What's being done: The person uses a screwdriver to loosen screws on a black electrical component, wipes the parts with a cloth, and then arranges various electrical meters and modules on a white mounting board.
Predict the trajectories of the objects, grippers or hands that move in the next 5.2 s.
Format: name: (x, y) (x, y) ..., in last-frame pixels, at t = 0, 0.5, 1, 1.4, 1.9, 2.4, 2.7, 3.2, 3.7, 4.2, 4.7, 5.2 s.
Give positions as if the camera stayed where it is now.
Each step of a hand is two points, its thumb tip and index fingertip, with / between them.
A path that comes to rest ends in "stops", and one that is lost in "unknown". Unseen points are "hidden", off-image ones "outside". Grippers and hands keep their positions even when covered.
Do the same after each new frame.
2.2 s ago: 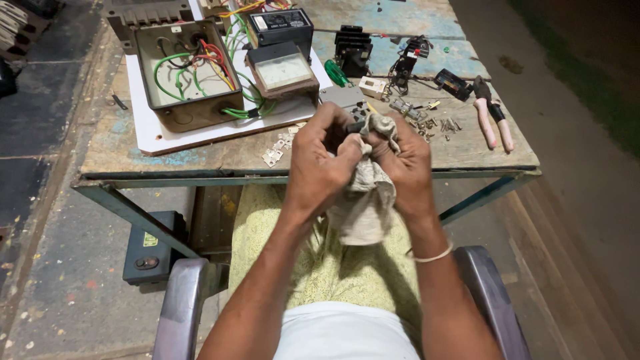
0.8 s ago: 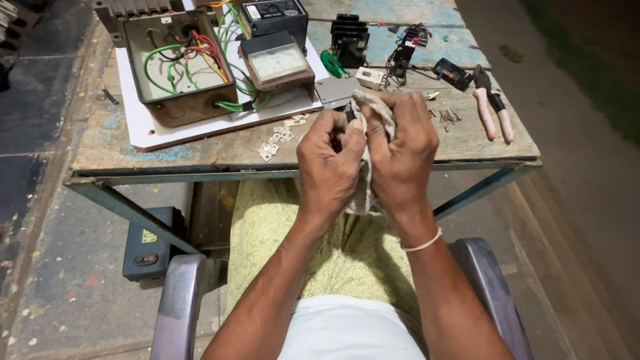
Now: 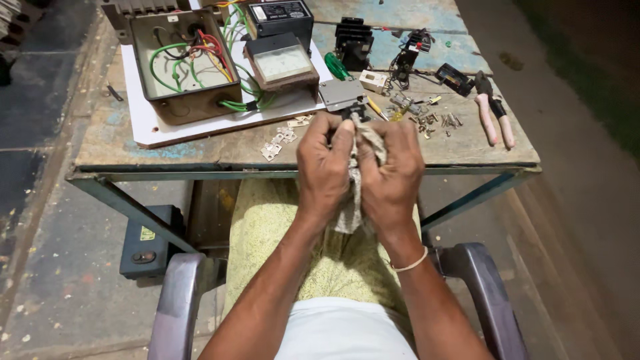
small black plastic contact block: (349, 119) (349, 122) (351, 121) (352, 122) (350, 124) (360, 130) (355, 134) (357, 135) (358, 137) (358, 123) stops
dirty off-white cloth: (355, 175) (367, 149) (369, 144) (369, 150) (370, 183) (368, 173) (363, 178) (364, 170) (365, 173) (358, 182) (360, 180) (367, 178)
left hand: (351, 121)/(352, 137) (360, 133)/(357, 144) (358, 134)/(357, 150) (362, 137)/(359, 150) (336, 119)/(344, 140) (361, 130)/(378, 120) (354, 137)/(369, 126) (356, 140)/(373, 126) (362, 130)/(377, 124) (348, 120)/(373, 118) (349, 123)/(368, 115) (355, 133)/(374, 119)
right hand: (370, 122)/(376, 116) (364, 101)/(372, 102) (369, 99)/(375, 97) (375, 113)/(376, 106) (406, 127)/(401, 129) (375, 125)/(382, 120) (378, 130)/(378, 124) (366, 129)/(371, 121) (375, 131)/(385, 121) (369, 144)/(375, 135) (369, 135)/(373, 130) (367, 122)/(373, 112)

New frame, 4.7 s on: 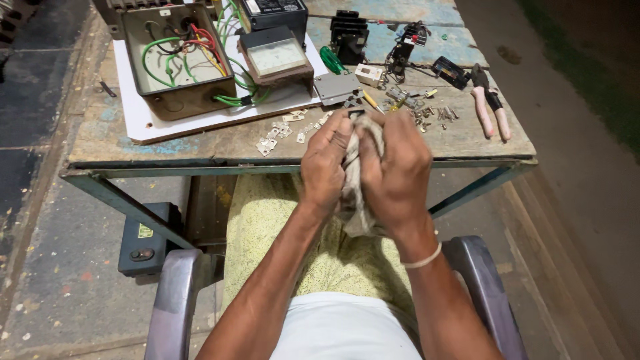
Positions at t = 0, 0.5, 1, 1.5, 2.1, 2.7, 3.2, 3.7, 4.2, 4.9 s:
small black plastic contact block: (354, 118) (352, 119) (350, 121) (349, 122) (351, 116) (344, 122) (349, 125) (343, 125) (337, 122) (338, 122)
dirty off-white cloth: (355, 174) (362, 172) (357, 172) (353, 179) (356, 168) (360, 181) (355, 175) (348, 174) (354, 181) (343, 178)
left hand: (344, 117)/(363, 108) (349, 127)/(369, 112) (342, 125)/(366, 112) (332, 115)/(363, 118) (344, 121)/(367, 113) (320, 111)/(353, 106) (339, 117)/(366, 114) (334, 116)/(357, 114) (311, 112)/(343, 112) (321, 112)/(351, 107)
right hand: (364, 129)/(367, 124) (362, 115)/(367, 104) (362, 120)/(368, 109) (366, 143)/(370, 138) (366, 111)/(374, 109) (377, 135)/(380, 131) (361, 121)/(368, 116) (358, 126)/(363, 119) (368, 137)/(366, 135) (348, 127)/(352, 120)

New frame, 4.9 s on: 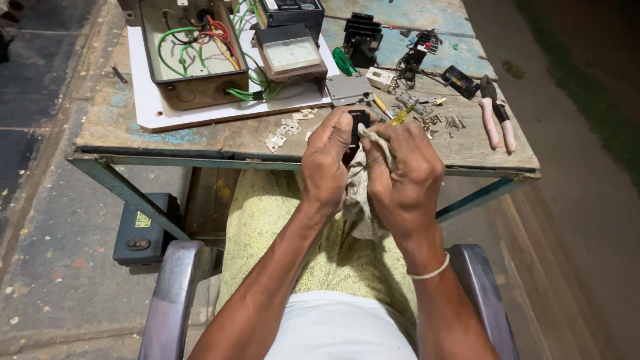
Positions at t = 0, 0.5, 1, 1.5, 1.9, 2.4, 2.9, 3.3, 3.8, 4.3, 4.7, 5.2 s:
dirty off-white cloth: (360, 183) (359, 177) (360, 184) (355, 184) (356, 186) (370, 201) (365, 191) (367, 189) (362, 189) (355, 181) (356, 190) (361, 188)
left hand: (342, 116)/(370, 113) (344, 120)/(368, 114) (345, 120)/(370, 120) (342, 114)/(366, 113) (345, 115)/(369, 120) (333, 111)/(365, 120) (340, 113)/(362, 115) (346, 115)/(372, 124) (345, 109)/(370, 121) (335, 121)/(349, 114) (345, 117)/(371, 123) (344, 117)/(374, 121)
right hand: (369, 132)/(374, 126) (371, 133)/(374, 124) (370, 131)/(375, 126) (365, 128)/(369, 122) (367, 132)/(370, 123) (390, 148)/(397, 141) (368, 143)/(370, 129) (370, 141)/(372, 133) (365, 141)/(364, 131) (362, 141)/(360, 129) (365, 142)/(364, 134) (371, 137)/(369, 133)

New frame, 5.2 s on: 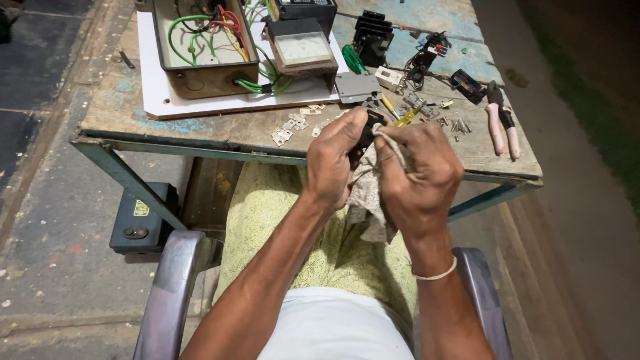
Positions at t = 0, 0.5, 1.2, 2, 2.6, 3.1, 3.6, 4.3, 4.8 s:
small black plastic contact block: (369, 126) (363, 122) (363, 124) (362, 123) (359, 124) (357, 121) (363, 122) (372, 124) (366, 120)
dirty off-white cloth: (368, 187) (373, 187) (364, 185) (364, 175) (359, 170) (377, 183) (360, 164) (369, 166) (363, 171)
left hand: (355, 115)/(384, 121) (341, 108)/(374, 121) (347, 114)/(376, 118) (353, 111)/(376, 125) (355, 110)/(381, 111) (336, 104)/(368, 112) (347, 113)/(373, 105) (366, 114)/(373, 135) (353, 105)/(370, 110)
right hand: (381, 137)/(380, 133) (390, 139)/(394, 135) (376, 137)/(376, 131) (375, 128)/(377, 124) (372, 109)/(377, 109) (403, 126)/(406, 127) (372, 120)/(379, 100) (393, 120)/(386, 105) (400, 115)/(377, 111)

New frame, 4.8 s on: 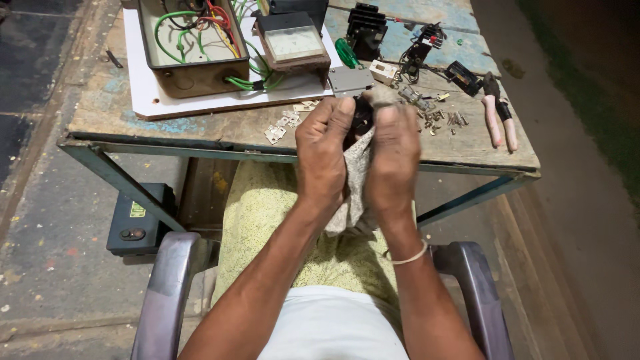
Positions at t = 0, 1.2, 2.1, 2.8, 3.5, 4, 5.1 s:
small black plastic contact block: (361, 116) (363, 111) (360, 110) (367, 113) (371, 125) (376, 127) (360, 107)
dirty off-white cloth: (358, 168) (366, 169) (365, 161) (365, 182) (364, 183) (380, 195) (356, 178)
left hand: (348, 100)/(365, 105) (363, 117)/(365, 123) (356, 115)/(360, 118) (358, 107)/(361, 109) (364, 137)/(383, 107) (383, 135)/(390, 119) (349, 116)/(353, 101)
right hand: (396, 111)/(373, 106) (380, 114)/(384, 109) (372, 116)/(379, 107) (383, 116)/(377, 116) (386, 120)/(391, 122) (408, 124)/(403, 134) (371, 126)/(378, 120)

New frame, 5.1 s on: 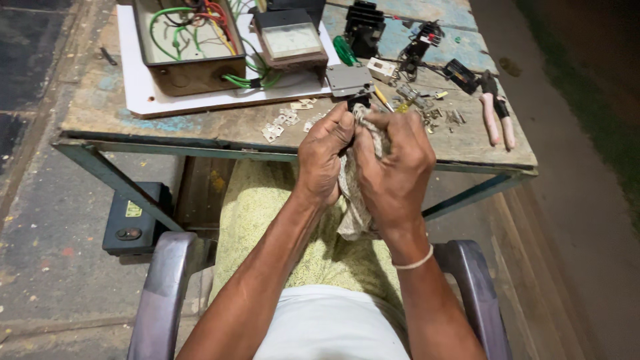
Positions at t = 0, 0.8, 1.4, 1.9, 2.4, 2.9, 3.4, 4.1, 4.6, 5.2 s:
small black plastic contact block: (357, 105) (354, 107) (352, 104) (346, 106) (347, 105) (345, 107) (343, 104) (350, 104) (338, 108) (353, 112)
dirty off-white cloth: (353, 177) (351, 182) (354, 167) (346, 167) (341, 175) (342, 181) (341, 165) (345, 168) (384, 177) (356, 176)
left hand: (346, 114)/(349, 99) (345, 103)/(364, 104) (345, 116)/(369, 103) (340, 115)/(362, 101) (336, 106)/(359, 94) (330, 108)/(356, 98) (334, 113)/(354, 99) (339, 112)/(352, 94) (318, 104)/(352, 103) (350, 120)/(364, 98)
right hand: (367, 125)/(374, 118) (362, 133)/(366, 129) (368, 107)/(367, 101) (359, 108)/(359, 102) (352, 118)/(353, 110) (355, 120)/(355, 113) (357, 110)/(360, 101) (360, 118)/(365, 112) (406, 115)/(409, 115) (369, 119)/(379, 103)

